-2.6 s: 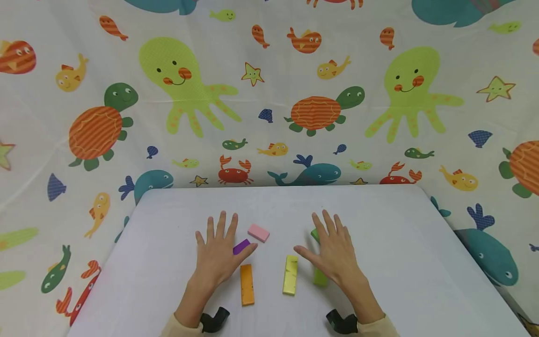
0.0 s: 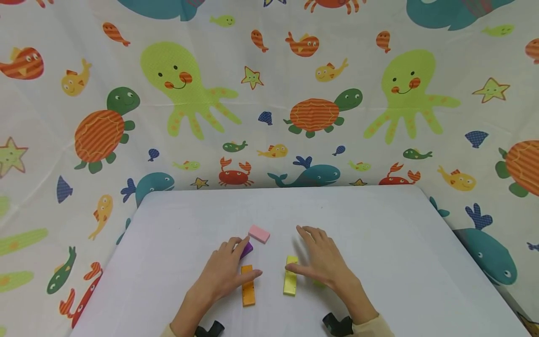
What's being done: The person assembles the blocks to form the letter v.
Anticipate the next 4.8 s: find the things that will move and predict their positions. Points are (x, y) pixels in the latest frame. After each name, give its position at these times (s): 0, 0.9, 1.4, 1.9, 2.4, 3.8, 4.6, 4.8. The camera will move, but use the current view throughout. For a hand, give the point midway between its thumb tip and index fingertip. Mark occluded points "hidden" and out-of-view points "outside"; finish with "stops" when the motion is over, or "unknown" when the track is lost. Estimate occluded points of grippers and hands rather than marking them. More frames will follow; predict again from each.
left hand: (250, 257) (249, 272) (249, 280) (249, 283) (249, 285) (248, 288) (252, 282) (254, 283)
right hand: (287, 248) (286, 256) (285, 260) (286, 266) (286, 269) (285, 276) stops

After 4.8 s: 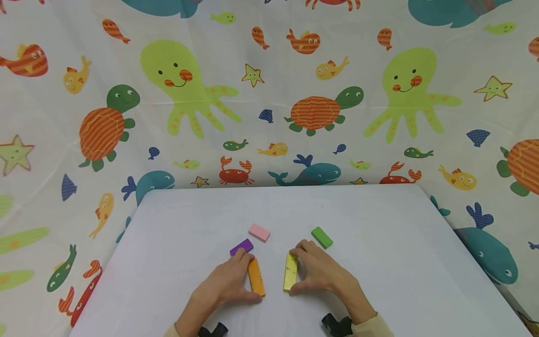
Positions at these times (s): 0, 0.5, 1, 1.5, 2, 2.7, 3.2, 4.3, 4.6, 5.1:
orange block: (256, 277) (261, 278) (265, 279) (268, 280) (272, 283) stops
yellow block: (291, 272) (289, 273) (290, 276) (291, 278) (291, 281) stops
left hand: (255, 281) (259, 281) (263, 282) (266, 283) (269, 285) stops
right hand: (284, 273) (283, 274) (284, 278) (284, 280) (284, 283) (283, 287) stops

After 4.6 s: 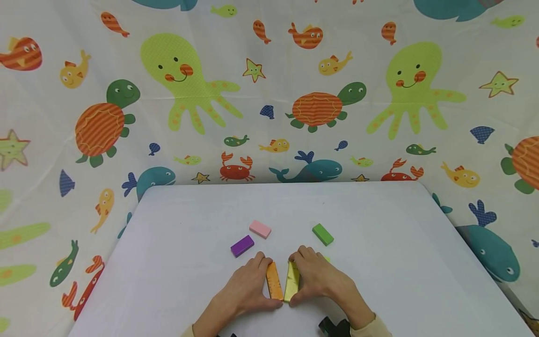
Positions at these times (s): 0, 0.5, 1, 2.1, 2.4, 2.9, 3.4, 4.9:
right hand: (285, 285) (285, 285) (285, 283) (298, 271) (300, 271) (309, 270) (316, 269) (318, 269)

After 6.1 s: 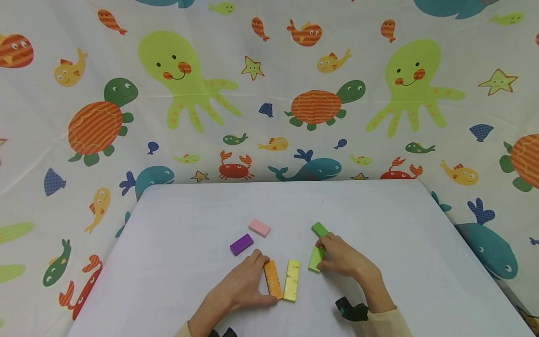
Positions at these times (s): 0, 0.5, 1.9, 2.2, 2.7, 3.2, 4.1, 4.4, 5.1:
lime green block: (316, 259) (314, 257) (302, 248) (299, 248) (296, 247) stops
right hand: (313, 261) (311, 259) (300, 248) (298, 247) (294, 247) (293, 248) (293, 249) (293, 249) (297, 244)

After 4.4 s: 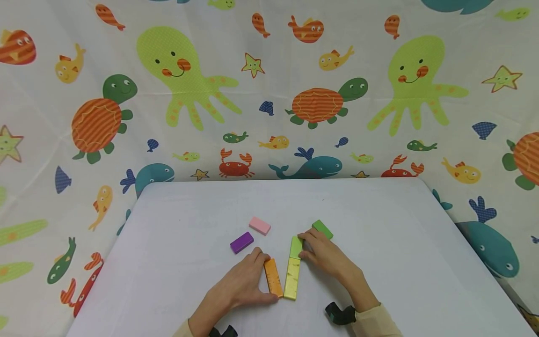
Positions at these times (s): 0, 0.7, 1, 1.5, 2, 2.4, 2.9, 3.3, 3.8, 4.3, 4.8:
right hand: (295, 248) (299, 243) (302, 240) (307, 237) (313, 234) (316, 234) (316, 234) (315, 234) (314, 236) (314, 236) (311, 231)

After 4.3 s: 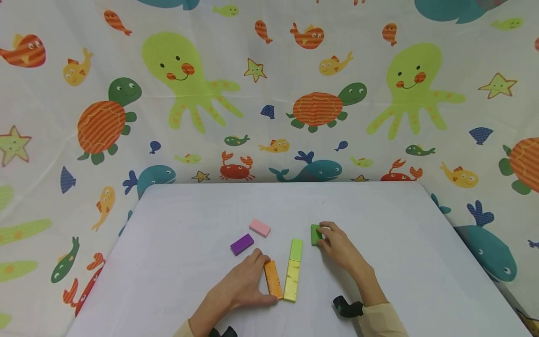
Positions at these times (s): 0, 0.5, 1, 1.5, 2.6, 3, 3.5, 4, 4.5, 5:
darker green block: (317, 235) (315, 234) (311, 230) (306, 229) (300, 229) stops
right hand: (314, 238) (311, 233) (305, 229) (302, 226) (296, 228) stops

